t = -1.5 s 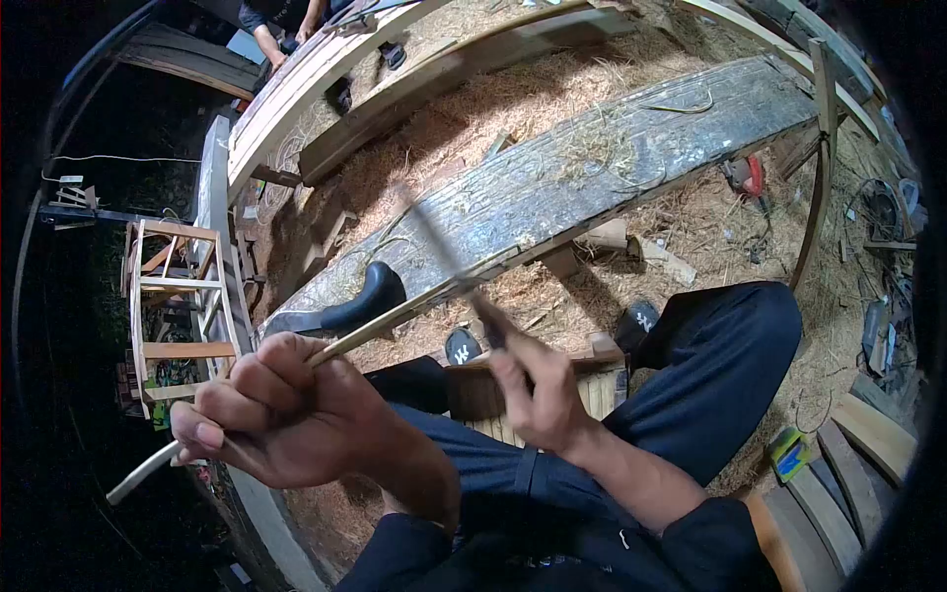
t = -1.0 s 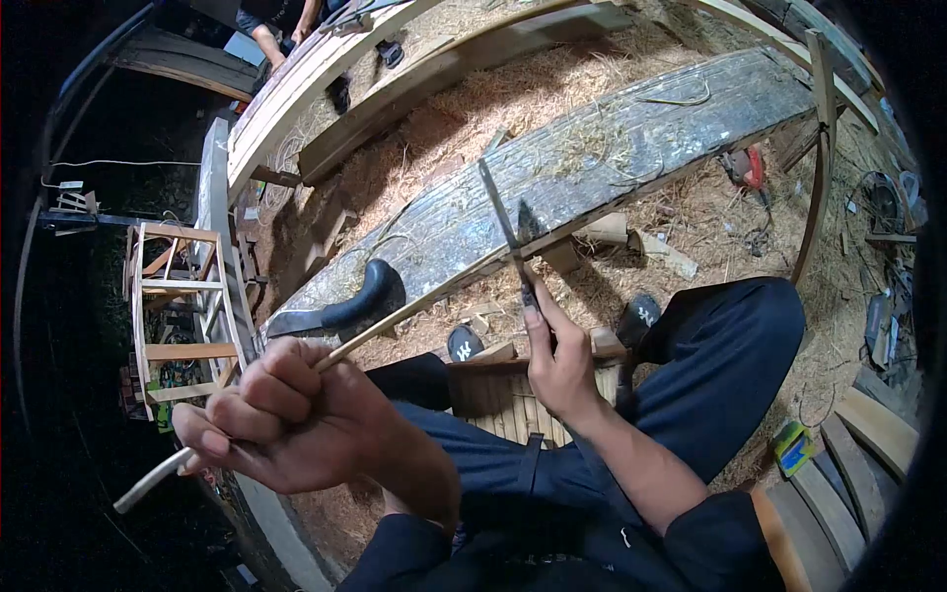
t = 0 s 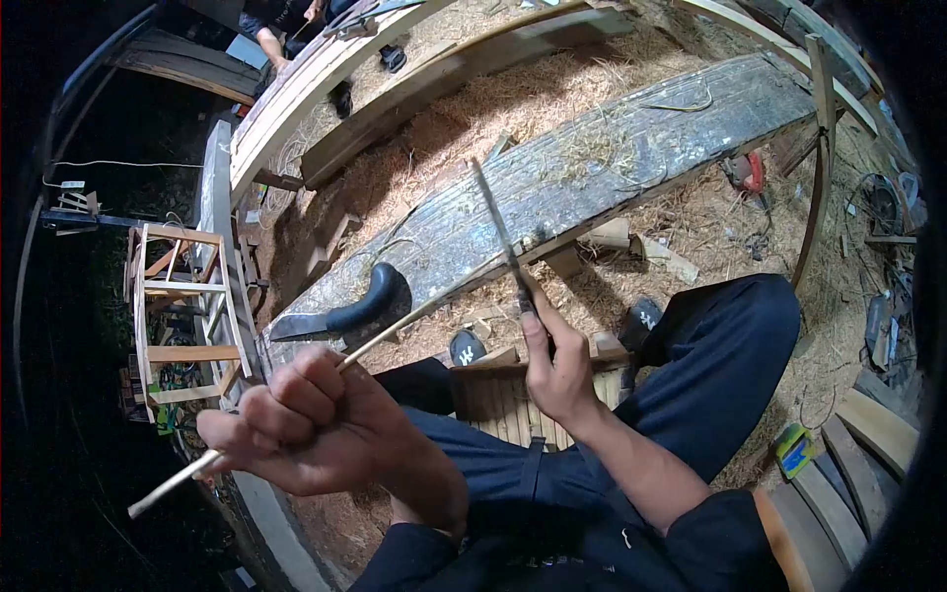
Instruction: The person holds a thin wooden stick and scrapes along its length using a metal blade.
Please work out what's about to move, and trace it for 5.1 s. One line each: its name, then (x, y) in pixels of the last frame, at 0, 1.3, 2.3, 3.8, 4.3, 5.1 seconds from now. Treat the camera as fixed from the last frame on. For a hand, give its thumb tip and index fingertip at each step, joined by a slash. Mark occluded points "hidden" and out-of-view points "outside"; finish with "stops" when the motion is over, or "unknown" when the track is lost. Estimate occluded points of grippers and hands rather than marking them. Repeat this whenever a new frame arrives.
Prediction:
thin wooden stick: (370, 345) (383, 341) (388, 327) (286, 354) (234, 319) (207, 329)
long metal blade with dark grip: (509, 252) (473, 264) (501, 257) (513, 253) (457, 254) (476, 264)
left hand: (201, 466)/(264, 445) (198, 459)/(271, 452) (186, 446)/(266, 446) (47, 207)/(110, 131) (63, 245)/(113, 167) (59, 281)/(90, 213)
right hand: (527, 315)/(521, 298) (510, 342)/(512, 297) (518, 315)/(525, 270) (550, 335)/(545, 293) (507, 344)/(495, 286) (506, 348)/(499, 298)

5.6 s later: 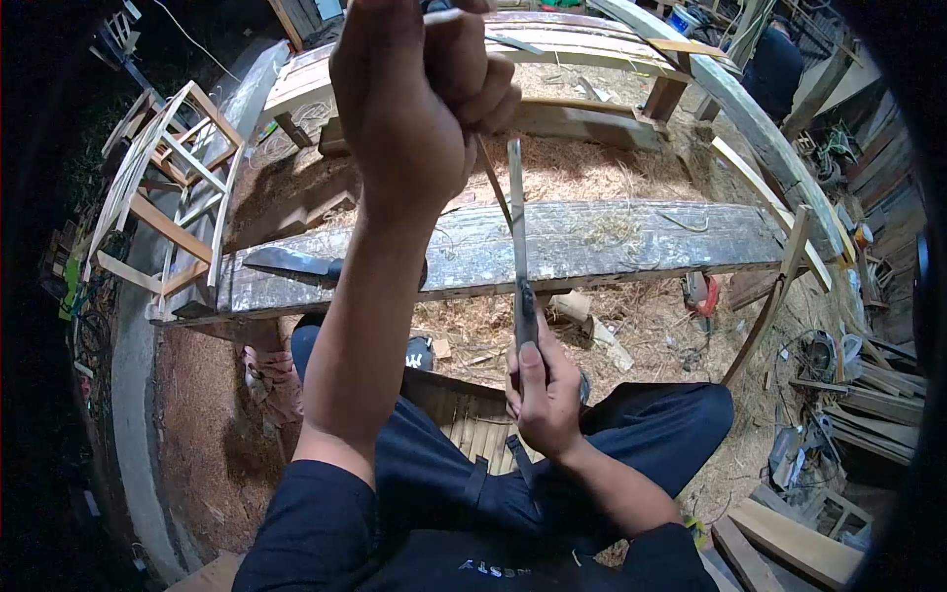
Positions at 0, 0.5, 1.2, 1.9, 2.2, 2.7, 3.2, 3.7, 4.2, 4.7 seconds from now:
thin wooden stick: (490, 170) (490, 164) (500, 168) (486, 177) (501, 175) (508, 162) (460, 185) (470, 185) (481, 186) (479, 190)
long metal blade with dark grip: (521, 263) (526, 273) (527, 275) (518, 260) (520, 262) (526, 267) (527, 283) (478, 242) (471, 251) (500, 249)
left hand: outside/(452, 9) outside outside (313, 13)/(406, 13) (321, 3)/(425, 10) outside/(441, 7) (237, 91)/(339, 90) (247, 100)/(355, 94) (267, 90)/(368, 104) (247, 113)/(363, 68)
right hand: (525, 350)/(528, 305) (525, 332)/(527, 297) (527, 326)/(522, 303) (516, 342)/(521, 298) (521, 339)/(519, 302) (526, 322)/(526, 292) (518, 322)/(518, 294) (489, 348)/(504, 284) (486, 351)/(499, 296) (502, 330)/(511, 284)

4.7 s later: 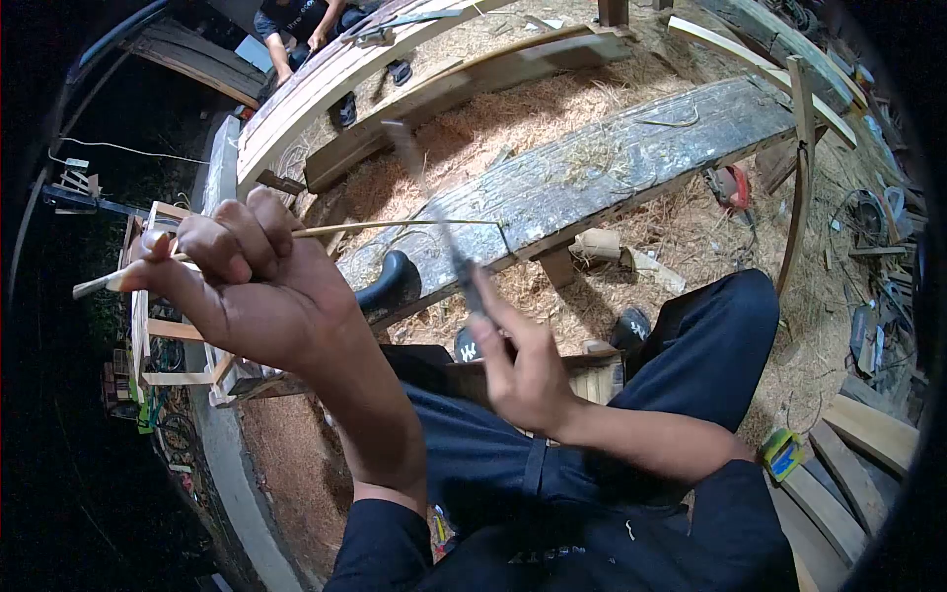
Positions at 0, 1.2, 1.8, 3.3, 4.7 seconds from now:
thin wooden stick: (333, 228) (337, 215) (340, 206) (348, 223) (472, 286)
long metal blade with dark grip: (448, 241) (481, 246) (480, 237) (606, 170) (630, 95)
left hand: (128, 295)/(153, 230) (133, 257)/(161, 195) (147, 222)/(166, 174) (152, 307)/(192, 298) (446, 340)/(475, 315)
right hand: (478, 325)/(477, 271) (500, 309)/(508, 259) (496, 301)/(501, 255) (576, 221)/(572, 227) (585, 138)/(587, 149)

